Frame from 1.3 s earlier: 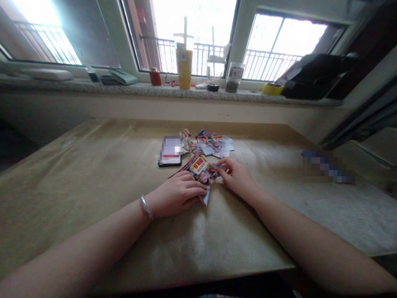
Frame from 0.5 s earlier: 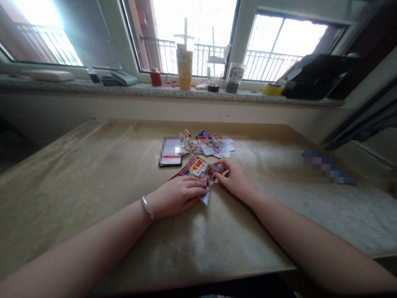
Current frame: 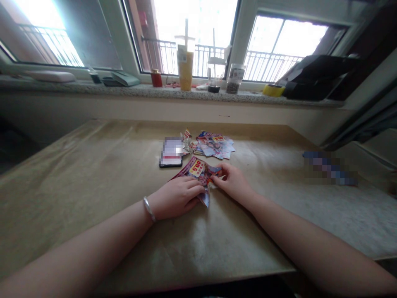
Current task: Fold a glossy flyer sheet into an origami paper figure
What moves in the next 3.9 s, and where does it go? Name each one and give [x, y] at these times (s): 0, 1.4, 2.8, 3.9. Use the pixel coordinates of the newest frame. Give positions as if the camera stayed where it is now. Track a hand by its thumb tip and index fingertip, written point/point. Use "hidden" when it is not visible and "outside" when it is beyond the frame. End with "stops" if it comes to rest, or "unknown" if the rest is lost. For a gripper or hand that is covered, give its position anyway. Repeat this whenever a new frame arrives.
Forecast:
colorful glossy flyer sheet: [200, 175] [200, 179] [200, 183] [198, 184]
left hand: [201, 198]/[205, 195] [201, 196]/[202, 160] [200, 195]/[207, 167] [198, 195]/[204, 167]
right hand: [212, 178]/[212, 175] [214, 177]/[215, 178] [206, 186]/[203, 182] [207, 183]/[207, 183]

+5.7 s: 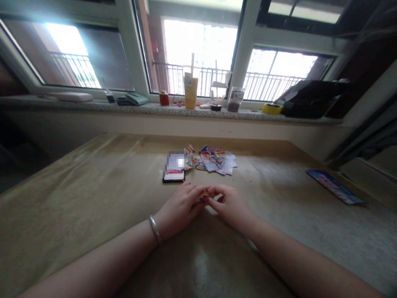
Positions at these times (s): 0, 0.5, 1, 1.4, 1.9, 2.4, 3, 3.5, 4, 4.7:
colorful glossy flyer sheet: [204, 197] [204, 188] [204, 192] [201, 188] [204, 192] [204, 186] [211, 182] [215, 187] [213, 190] [213, 192]
left hand: [203, 203]/[210, 190] [204, 190]/[201, 193] [201, 193]/[203, 196] [199, 187]/[201, 188] [204, 193]/[203, 192] [197, 190]/[202, 187] [199, 188]/[200, 187] [201, 191]/[202, 189] [201, 190]/[200, 189] [199, 192]/[199, 192]
right hand: [205, 197]/[204, 199] [205, 189]/[206, 191] [208, 195]/[206, 195] [207, 195]/[205, 189] [208, 193]/[205, 191] [215, 187]/[210, 187] [218, 185]/[213, 185] [221, 184]/[215, 177] [219, 188]/[211, 182] [220, 187]/[213, 185]

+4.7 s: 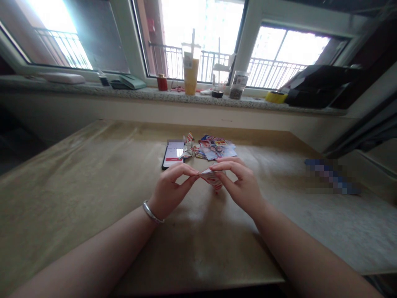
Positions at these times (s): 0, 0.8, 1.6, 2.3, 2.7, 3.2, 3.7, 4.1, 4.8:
colorful glossy flyer sheet: [212, 177] [210, 174] [208, 174] [208, 179] [208, 179] [207, 180] [207, 177] [208, 177] [208, 166]
left hand: [197, 177]/[197, 177] [202, 180]/[204, 180] [203, 181]/[203, 183] [204, 182]/[202, 186] [203, 182]/[201, 188] [205, 184]/[201, 188] [203, 183]/[199, 189] [202, 181]/[197, 187] [190, 172]/[195, 175]
right hand: [218, 173]/[211, 170] [213, 178]/[209, 180] [210, 179]/[206, 182] [209, 183]/[206, 184] [210, 183]/[207, 184] [210, 183]/[208, 184] [214, 180]/[213, 183] stops

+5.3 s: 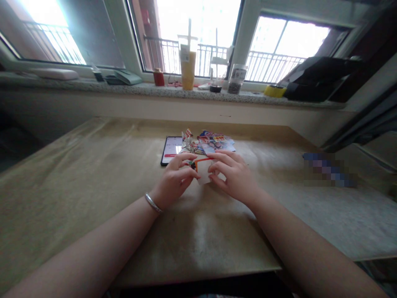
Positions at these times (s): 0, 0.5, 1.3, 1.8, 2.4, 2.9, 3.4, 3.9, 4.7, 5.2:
colorful glossy flyer sheet: [204, 170] [206, 171] [206, 177] [207, 181] [206, 180] [207, 176] [207, 174] stops
left hand: [195, 174]/[199, 180] [191, 175]/[197, 182] [196, 181]/[196, 181] [206, 201]/[209, 198] [202, 206]/[211, 206] [198, 191]/[205, 191] [200, 195]/[202, 199] [199, 193]/[205, 196] [201, 196]/[210, 195] [200, 196]/[213, 195]
right hand: [213, 174]/[210, 172] [215, 174]/[213, 173] [217, 193]/[212, 189] [219, 196]/[213, 190] [217, 191]/[214, 192] [217, 184]/[216, 186] [218, 187]/[217, 189] [216, 182]/[217, 183] [220, 172]/[221, 173] [224, 169]/[222, 171]

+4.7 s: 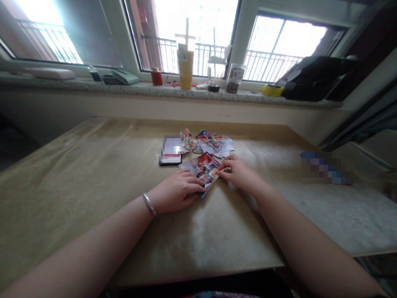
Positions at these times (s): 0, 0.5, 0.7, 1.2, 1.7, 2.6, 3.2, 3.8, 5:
colorful glossy flyer sheet: [204, 172] [205, 172] [204, 171] [202, 169] [201, 169] [202, 172] [203, 176] [198, 177] [196, 177]
left hand: [199, 195]/[208, 194] [198, 195]/[211, 194] [199, 196]/[211, 194] [198, 195]/[211, 188] [201, 194]/[211, 188] [201, 195]/[211, 192] [198, 192]/[208, 163] [197, 188]/[199, 153] [199, 180]/[198, 177]
right hand: [218, 172]/[219, 172] [223, 169]/[221, 171] [222, 168]/[220, 169] [217, 166]/[218, 167] [213, 168]/[218, 164] [212, 173]/[212, 171] [209, 174]/[212, 175] [207, 172]/[208, 174] [203, 182]/[197, 176]

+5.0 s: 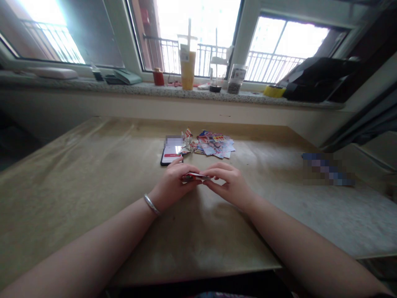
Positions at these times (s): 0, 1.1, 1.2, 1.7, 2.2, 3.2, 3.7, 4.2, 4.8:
colorful glossy flyer sheet: [198, 177] [201, 175] [201, 173] [202, 173] [201, 173] [203, 170] [203, 174] stops
left hand: [201, 180]/[200, 178] [200, 178]/[200, 177] [200, 177]/[198, 179] [198, 176]/[195, 177] [199, 178]/[197, 180] [199, 179]/[199, 181] [200, 180]/[198, 185] stops
right hand: [205, 182]/[200, 177] [208, 176]/[202, 174] [209, 174]/[203, 174] [210, 172]/[208, 171] [208, 175]/[206, 173] [207, 179]/[205, 182] [204, 185]/[202, 186] [205, 184]/[202, 186] [211, 179]/[208, 182]

